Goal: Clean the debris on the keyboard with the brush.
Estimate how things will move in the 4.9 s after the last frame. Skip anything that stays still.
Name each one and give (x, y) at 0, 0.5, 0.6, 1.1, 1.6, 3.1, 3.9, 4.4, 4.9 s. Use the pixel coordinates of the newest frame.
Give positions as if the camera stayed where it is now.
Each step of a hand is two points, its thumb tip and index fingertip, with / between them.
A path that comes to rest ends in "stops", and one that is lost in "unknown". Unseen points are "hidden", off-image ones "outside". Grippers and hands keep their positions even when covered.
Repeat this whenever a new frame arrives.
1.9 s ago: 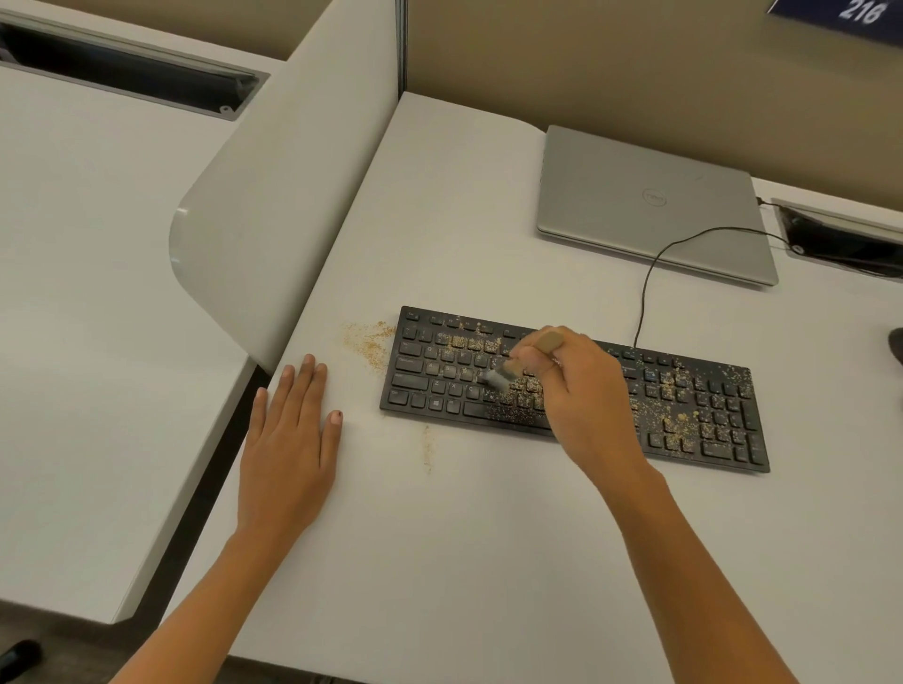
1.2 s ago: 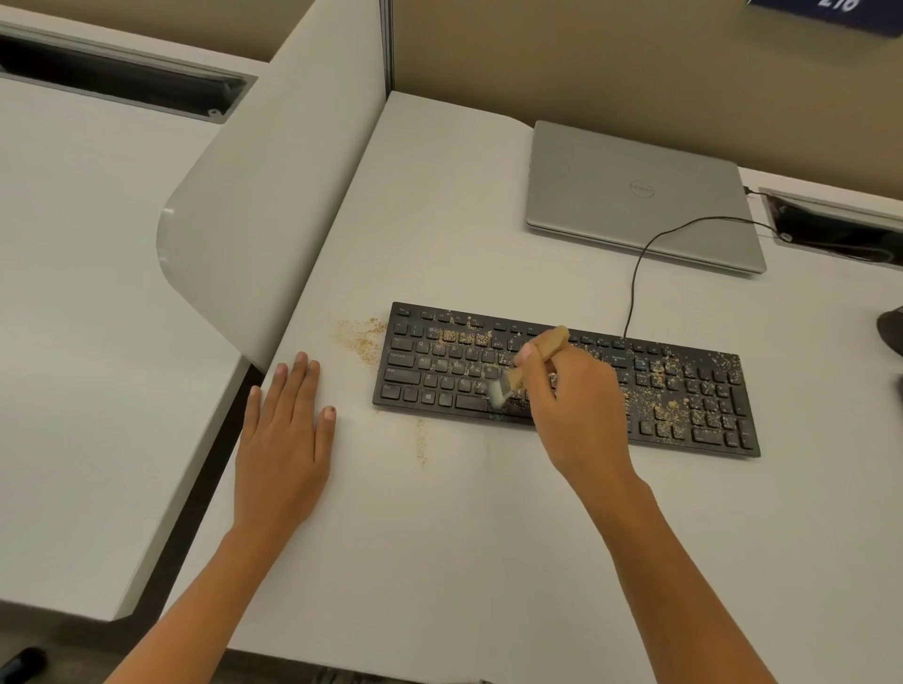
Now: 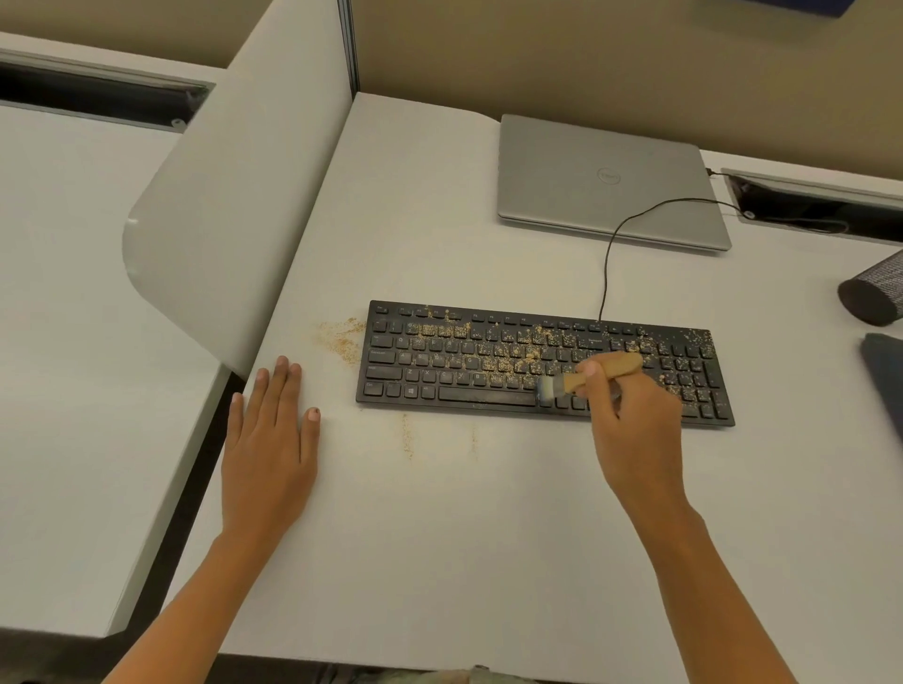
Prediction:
small wooden-handled brush: (586, 374) (572, 384) (581, 389) (594, 393) (519, 399) (406, 384) (447, 369) (455, 343) (420, 376)
right hand: (597, 364)/(578, 382) (582, 369)/(567, 399) (590, 368)/(573, 399) (608, 377)/(589, 401) (525, 389)/(505, 395) (422, 379)/(410, 376) (439, 364)/(435, 374) (457, 329)/(453, 345) (418, 353)/(417, 388)

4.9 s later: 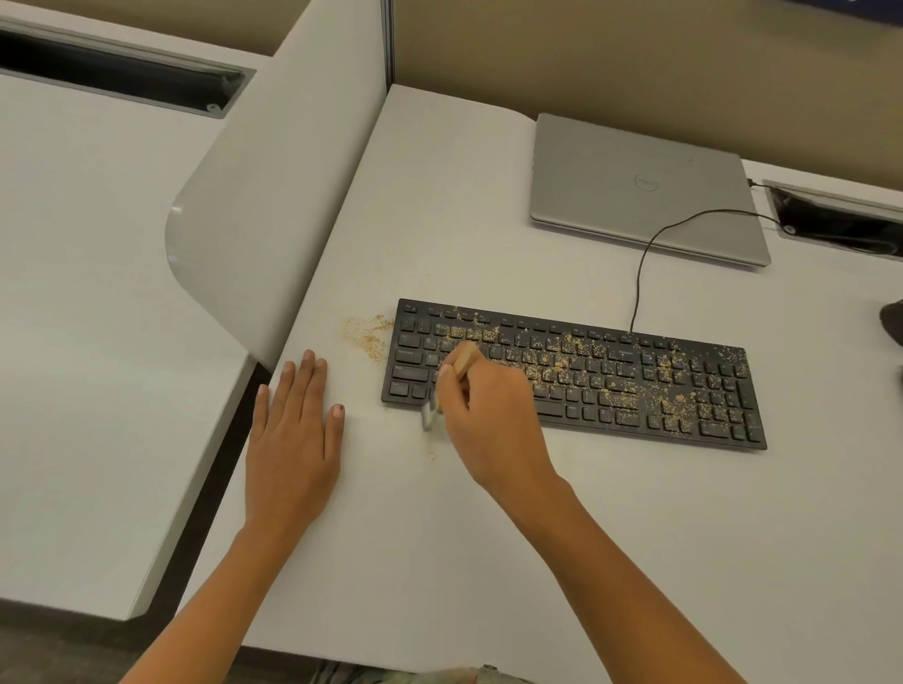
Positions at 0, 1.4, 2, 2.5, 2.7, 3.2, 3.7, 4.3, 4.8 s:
small wooden-handled brush: (450, 381) (457, 385) (447, 383) (438, 349) (449, 352) (476, 368) (491, 356) (488, 371) (482, 368)
right hand: (450, 357)/(447, 393) (460, 364)/(455, 402) (447, 372)/(441, 390) (444, 353)/(451, 350) (448, 345)/(448, 358) (480, 350)/(475, 378) (494, 345)/(485, 364) (492, 349)/(484, 378) (488, 357)/(476, 379)

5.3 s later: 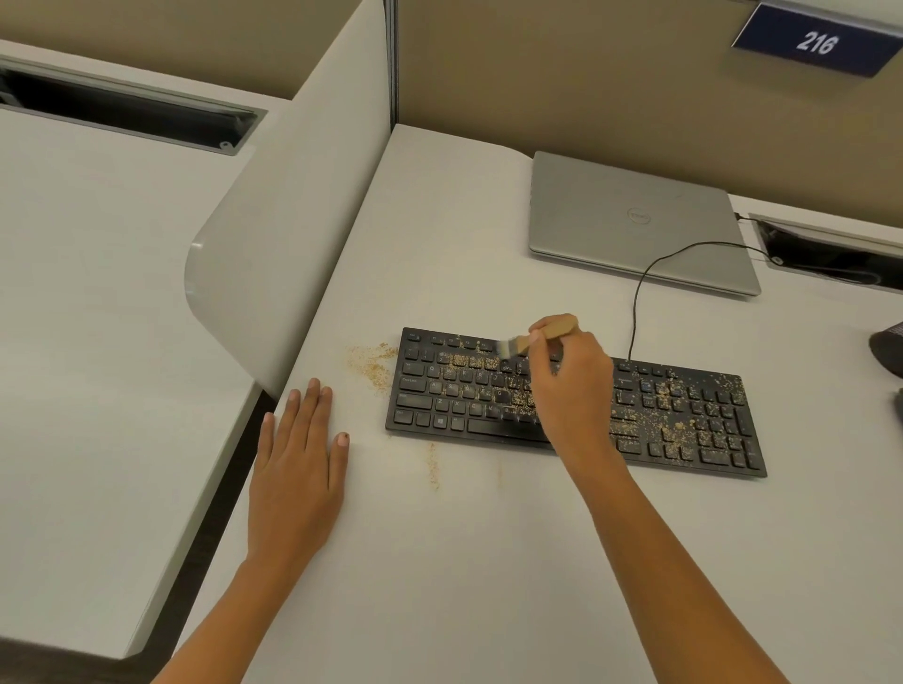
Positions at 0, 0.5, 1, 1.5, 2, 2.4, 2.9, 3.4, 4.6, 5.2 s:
small wooden-handled brush: (536, 336) (514, 330) (506, 316) (495, 304) (501, 325) (483, 310) (463, 306) (478, 312) (447, 322) (429, 322)
right hand: (539, 331)/(531, 334) (512, 322)/(506, 327) (506, 315)/(498, 321) (499, 308)/(489, 314) (504, 316)/(495, 331) (487, 301)/(473, 309) (473, 302)/(463, 311) (480, 302)/(473, 316) (447, 311)/(437, 323) (430, 315)/(418, 315)

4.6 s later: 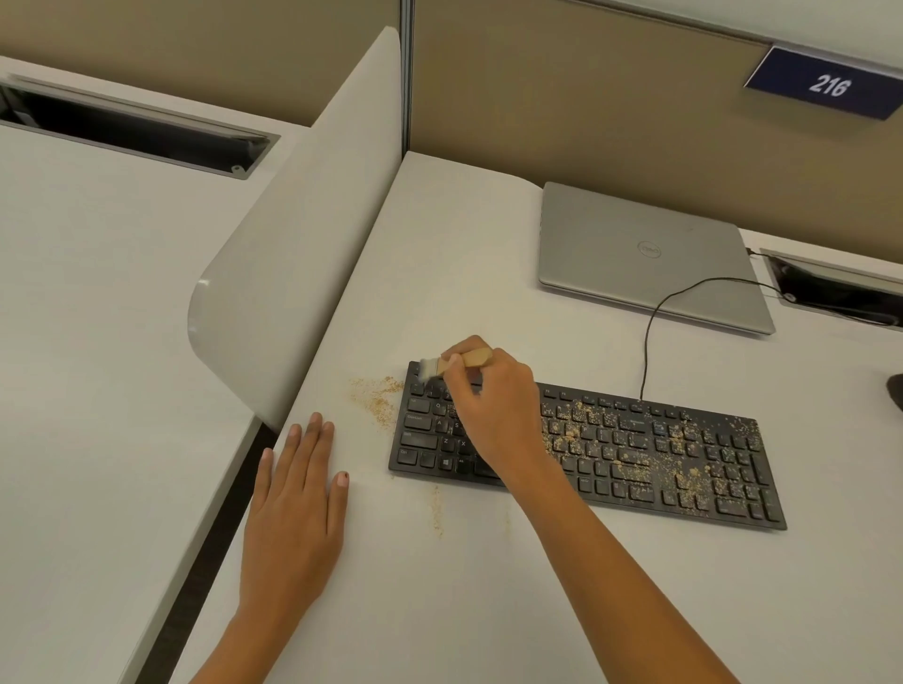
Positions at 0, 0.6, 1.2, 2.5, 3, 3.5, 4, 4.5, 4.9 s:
small wooden-handled brush: (456, 362) (437, 363) (456, 361) (456, 367) (484, 359) (504, 360) (502, 361) (500, 364) (494, 362)
right hand: (456, 352)/(445, 363) (439, 356)/(426, 355) (456, 355)/(443, 356) (457, 360)/(441, 364) (487, 354)/(470, 366) (507, 346)/(490, 366) (506, 347)/(494, 377) (499, 350)/(491, 369) (501, 351)/(490, 371)

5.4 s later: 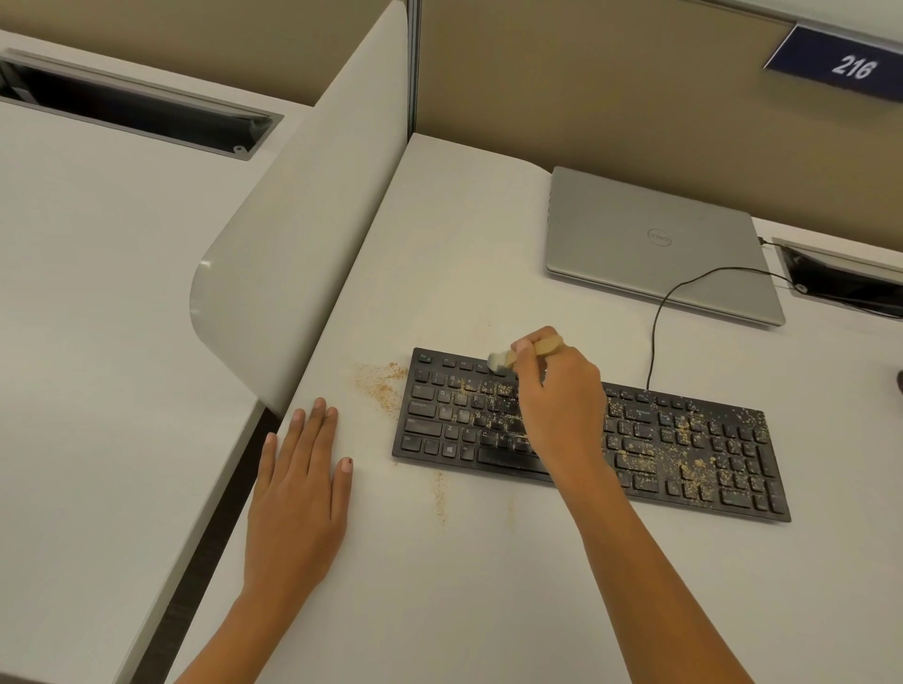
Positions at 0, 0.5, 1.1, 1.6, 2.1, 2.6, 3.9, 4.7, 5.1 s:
small wooden-handled brush: (525, 353) (546, 349) (542, 357) (531, 363) (502, 361) (488, 367) (491, 349) (478, 356) (457, 367)
right hand: (532, 339)/(515, 359) (545, 334)/(529, 352) (539, 350)/(527, 360) (534, 349)/(512, 358) (499, 350)/(479, 356) (493, 359)/(476, 353) (496, 346)/(479, 334) (475, 351)/(460, 343) (459, 336)/(451, 373)

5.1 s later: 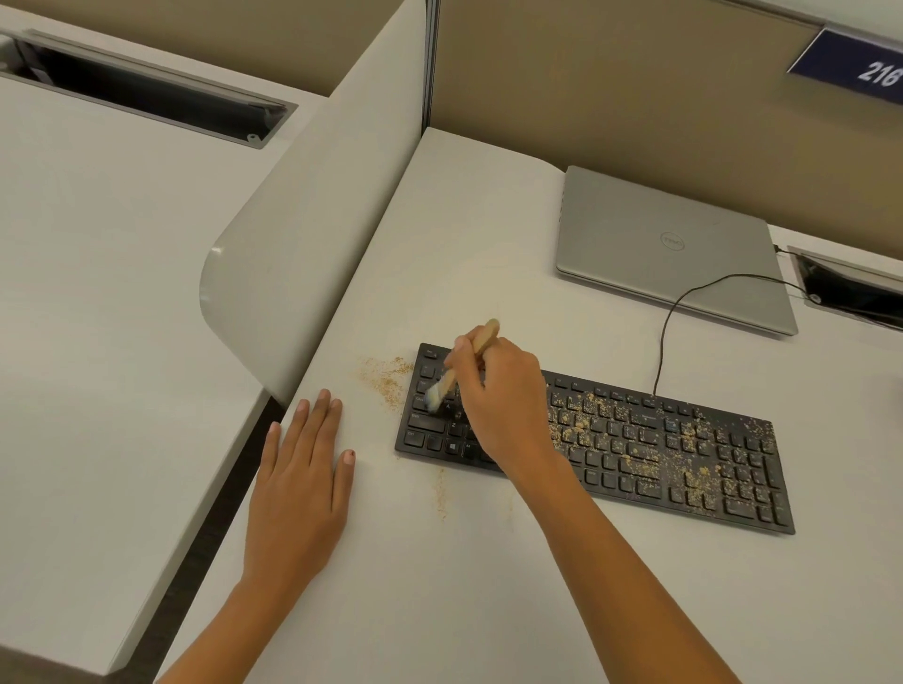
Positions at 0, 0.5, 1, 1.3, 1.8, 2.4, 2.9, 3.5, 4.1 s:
small wooden-handled brush: (461, 364) (466, 365) (449, 347) (454, 334) (460, 323) (476, 340) (442, 349) (424, 355) (428, 357)
right hand: (465, 333)/(455, 370) (469, 335)/(459, 372) (448, 328)/(445, 349) (453, 319)/(448, 337) (457, 306)/(455, 332) (480, 328)/(477, 374) (433, 334)/(425, 361) (416, 339)/(429, 368) (428, 342)/(436, 365)

